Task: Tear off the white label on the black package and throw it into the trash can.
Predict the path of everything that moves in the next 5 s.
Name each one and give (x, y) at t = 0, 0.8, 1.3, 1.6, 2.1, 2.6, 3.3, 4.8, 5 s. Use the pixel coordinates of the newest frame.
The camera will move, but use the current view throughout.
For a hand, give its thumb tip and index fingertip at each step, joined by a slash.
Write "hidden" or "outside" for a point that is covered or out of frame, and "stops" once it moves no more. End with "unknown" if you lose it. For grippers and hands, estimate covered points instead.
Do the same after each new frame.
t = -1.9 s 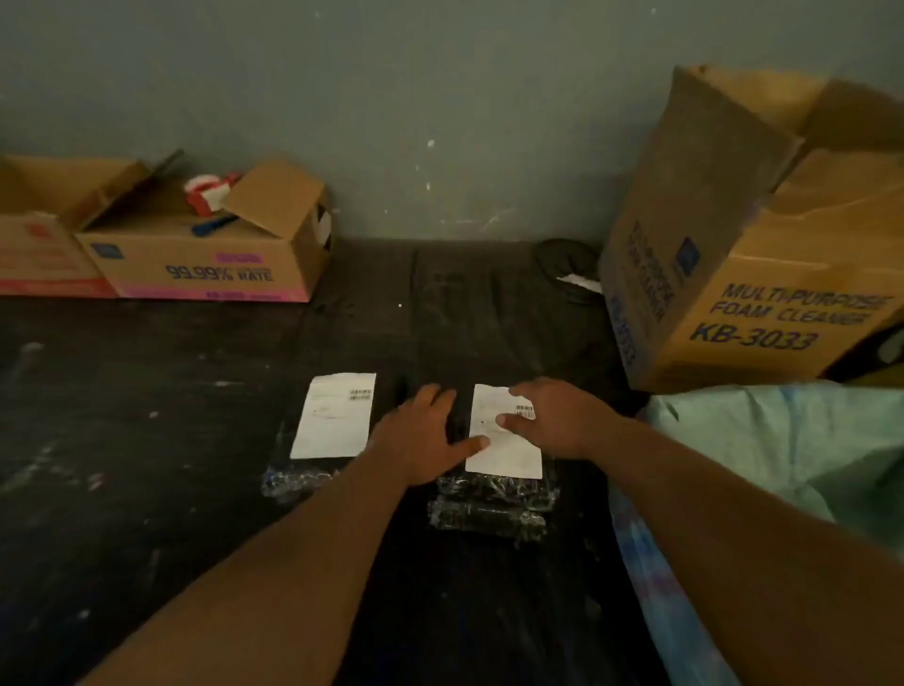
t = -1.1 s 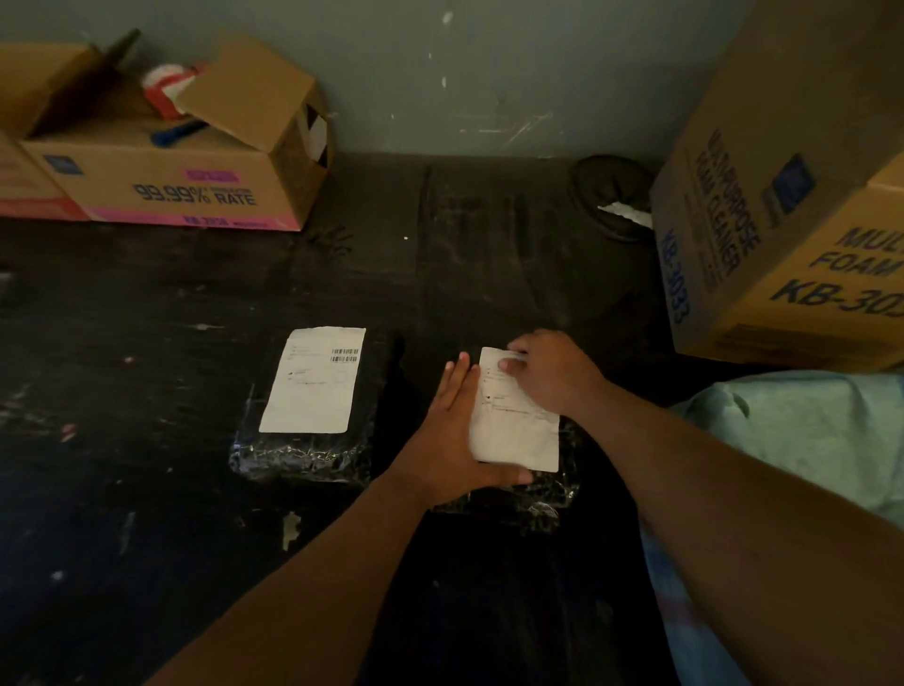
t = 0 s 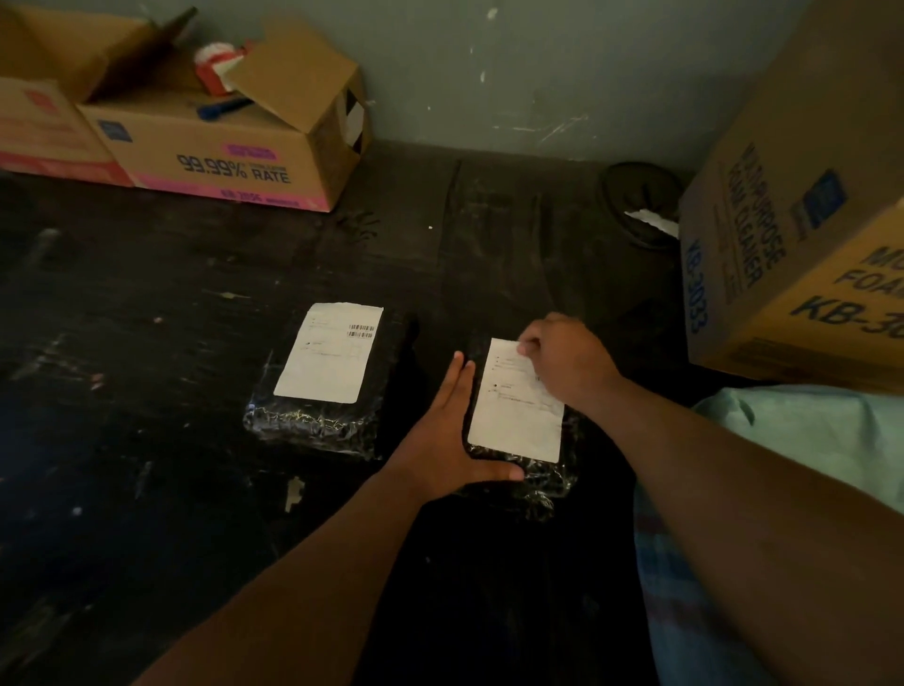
white shipping label: (520, 402) (519, 403) (520, 416) (516, 413) (523, 423) (527, 428) (637, 440) outside outside
left hand: (520, 475)/(467, 359) (518, 475)/(471, 356) (506, 475)/(476, 357) (509, 471)/(474, 357) (508, 474)/(481, 362) (503, 467)/(489, 376) (505, 472)/(495, 371) (884, 635)/(834, 526) (890, 635)/(836, 517)
right hand: (518, 341)/(519, 338) (529, 360)/(529, 328) (526, 374)/(523, 371) (524, 376)/(518, 369) (536, 386)/(530, 377) (541, 402)/(534, 393) (683, 389)/(652, 363) outside outside

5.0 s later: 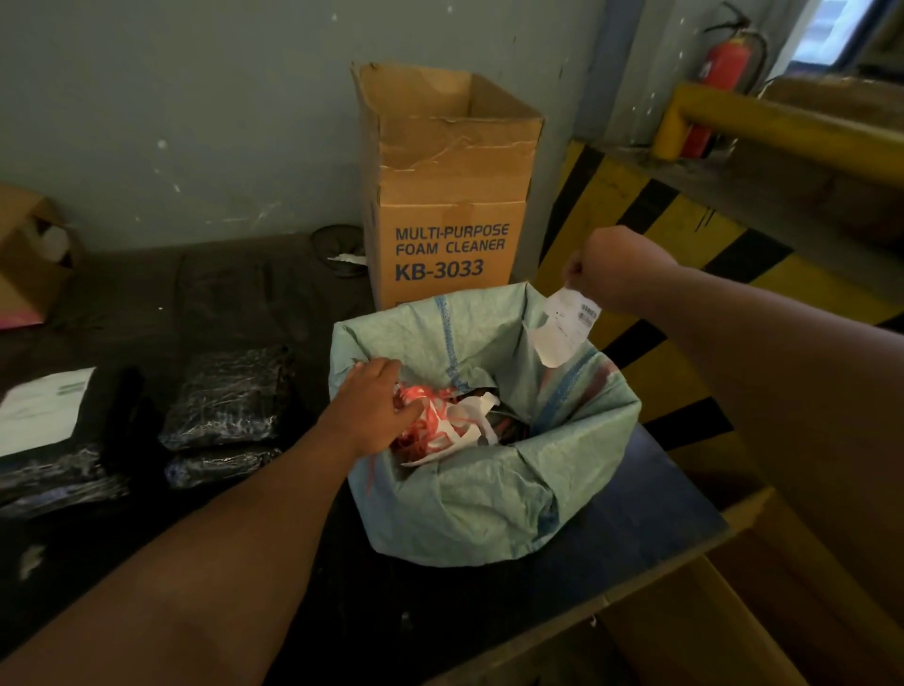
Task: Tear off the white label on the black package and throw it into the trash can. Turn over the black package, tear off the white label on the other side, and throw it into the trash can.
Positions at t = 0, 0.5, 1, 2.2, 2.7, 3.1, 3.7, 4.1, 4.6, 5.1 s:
white shipping label: (564, 327) (561, 337) (567, 350) (498, 408) stops
shiny black wrapped package: (229, 399) (229, 399) (229, 399) (229, 399) (229, 399) (229, 399) (230, 397) (220, 473) (233, 592) (251, 587)
left hand: (423, 401)/(398, 361) (423, 396)/(397, 357) (422, 395)/(398, 358) (189, 400)/(156, 367) (210, 406)/(184, 374) (211, 409)/(184, 377) (171, 550)/(145, 500) (143, 609)/(131, 559) (130, 627)/(119, 579) (130, 610)/(127, 569)
right hand: (579, 274)/(581, 281) (572, 278)/(575, 287) (575, 300)/(566, 301) (230, 377)/(252, 360) (226, 383)/(256, 356) (237, 379)/(250, 371) (231, 389)/(254, 363) (222, 466)/(241, 432) (233, 595)/(246, 549) (237, 568)/(247, 551)

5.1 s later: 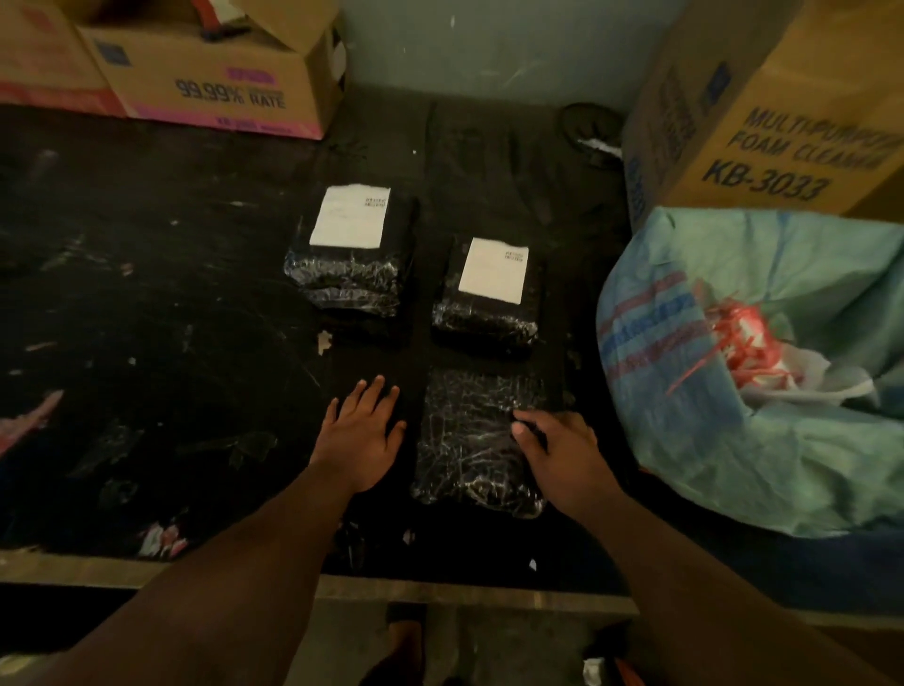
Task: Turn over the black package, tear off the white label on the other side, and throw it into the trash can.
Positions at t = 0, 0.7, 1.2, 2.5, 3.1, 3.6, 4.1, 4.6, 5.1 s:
white shipping label: (494, 270) (494, 270) (494, 270) (493, 283) (493, 288) (491, 285) (489, 281) (518, 249) (617, 198)
left hand: (402, 418)/(395, 384) (492, 312)/(454, 250) (499, 312)/(456, 249) (498, 320)/(452, 254) (497, 323)/(453, 253) (497, 324)/(453, 256) (496, 326)/(452, 258) (495, 331)/(452, 256) (506, 317)/(468, 258)
right hand: (517, 424)/(514, 411) (501, 268)/(507, 265) (490, 239)/(494, 238) (486, 231)/(481, 235) (494, 237)/(492, 241) (489, 243)/(489, 249) (491, 240)/(488, 243) (534, 186)/(528, 189) (639, 124)/(626, 107)

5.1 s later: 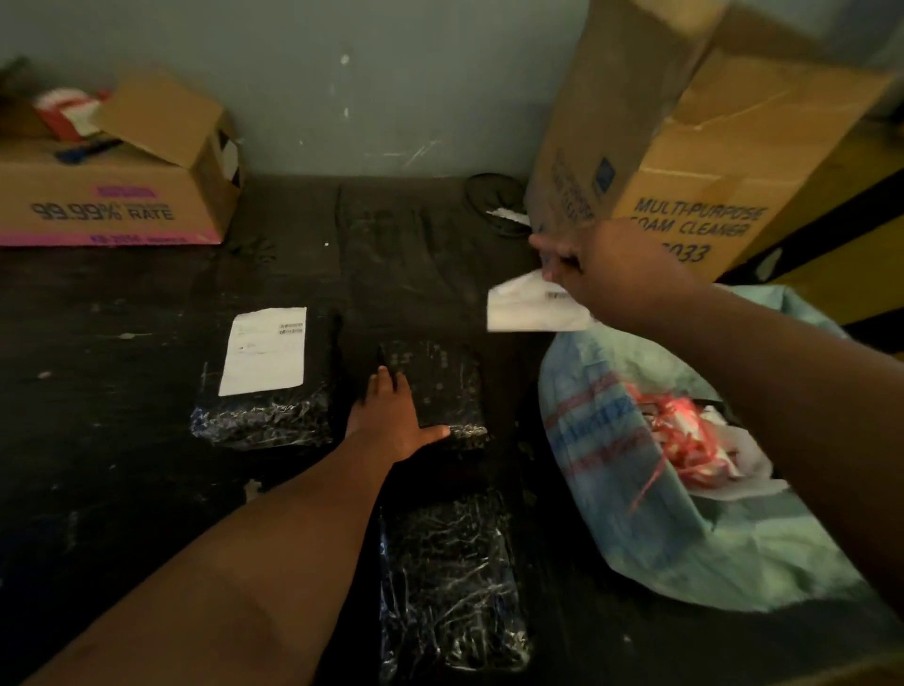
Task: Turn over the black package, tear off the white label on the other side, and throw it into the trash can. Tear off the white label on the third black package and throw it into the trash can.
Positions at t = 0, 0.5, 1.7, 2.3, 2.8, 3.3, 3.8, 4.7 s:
white shipping label: (537, 304) (827, 350) (809, 425) stops
left hand: (449, 427)/(399, 365) (683, 414)/(632, 393) (695, 407)/(646, 364) (431, 413)/(384, 372) (449, 375)/(412, 331) (454, 383)/(418, 337) stops
right hand: (548, 258)/(531, 237) outside/(875, 319) outside/(901, 367) (495, 376)/(499, 379) (449, 357)/(447, 365) (435, 347)/(431, 345) stops

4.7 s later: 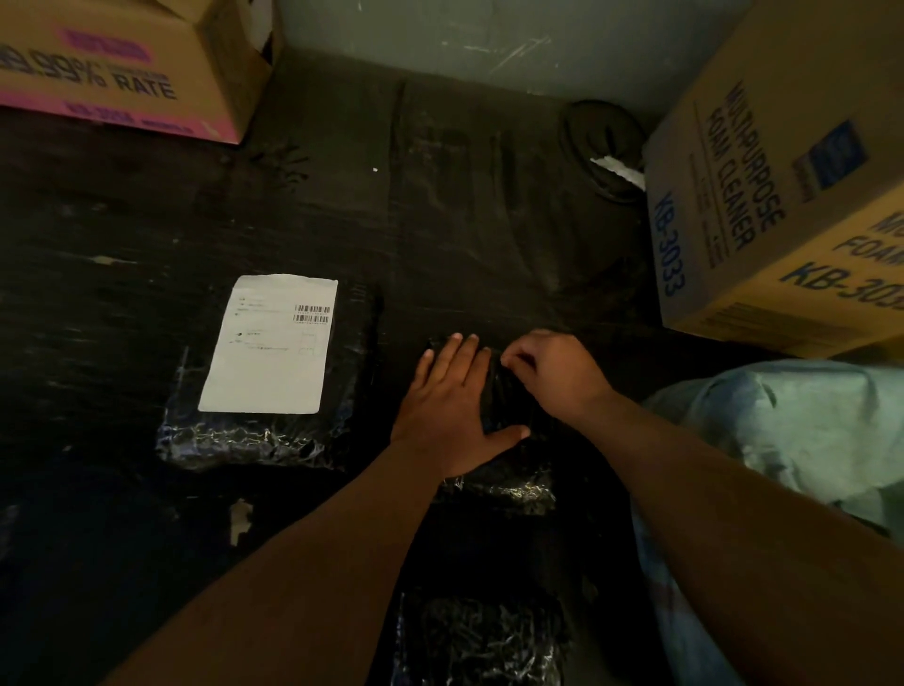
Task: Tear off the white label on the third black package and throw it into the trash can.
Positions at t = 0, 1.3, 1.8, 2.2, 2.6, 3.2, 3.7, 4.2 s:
left hand: (527, 424)/(487, 340) (526, 423)/(484, 339) (525, 422)/(484, 342) (525, 419)/(487, 341) (710, 462)/(669, 374) (895, 556)/(800, 440) (884, 554)/(798, 441) (877, 550)/(795, 440)
right hand: (510, 356)/(504, 359) (514, 342)/(511, 352) (528, 334)/(512, 347) (554, 343)/(564, 366) (824, 405)/(845, 458) outside outside outside

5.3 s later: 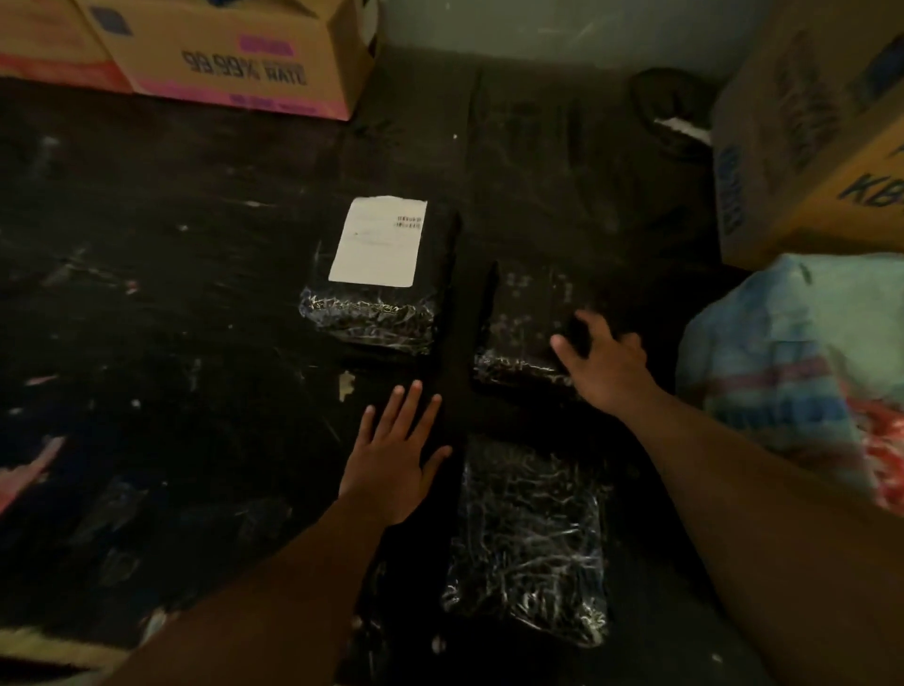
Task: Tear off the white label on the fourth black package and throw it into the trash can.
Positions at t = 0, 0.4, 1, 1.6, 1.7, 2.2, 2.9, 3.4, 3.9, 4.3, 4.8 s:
black wrapped package with gray spots: (535, 325) (535, 323) (542, 399) (534, 474) (534, 475) (554, 472) stops
left hand: (445, 444)/(432, 392) (444, 443)/(431, 391) (429, 504)/(416, 445) (428, 508)/(415, 447) (429, 506)/(414, 446) (405, 472)/(398, 437) (376, 290)/(325, 202) (382, 306)/(333, 217) (380, 306)/(332, 217) (380, 303)/(333, 203) (377, 310)/(332, 214)
right hand: (554, 335)/(577, 310) (544, 327)/(572, 301) (594, 420)/(606, 375) (577, 534)/(594, 481) (575, 535)/(593, 480) (491, 426)/(506, 423) (378, 227)/(393, 209) (369, 197)/(378, 193) (361, 191)/(359, 196) (381, 206)/(391, 184) (360, 189)/(365, 197)

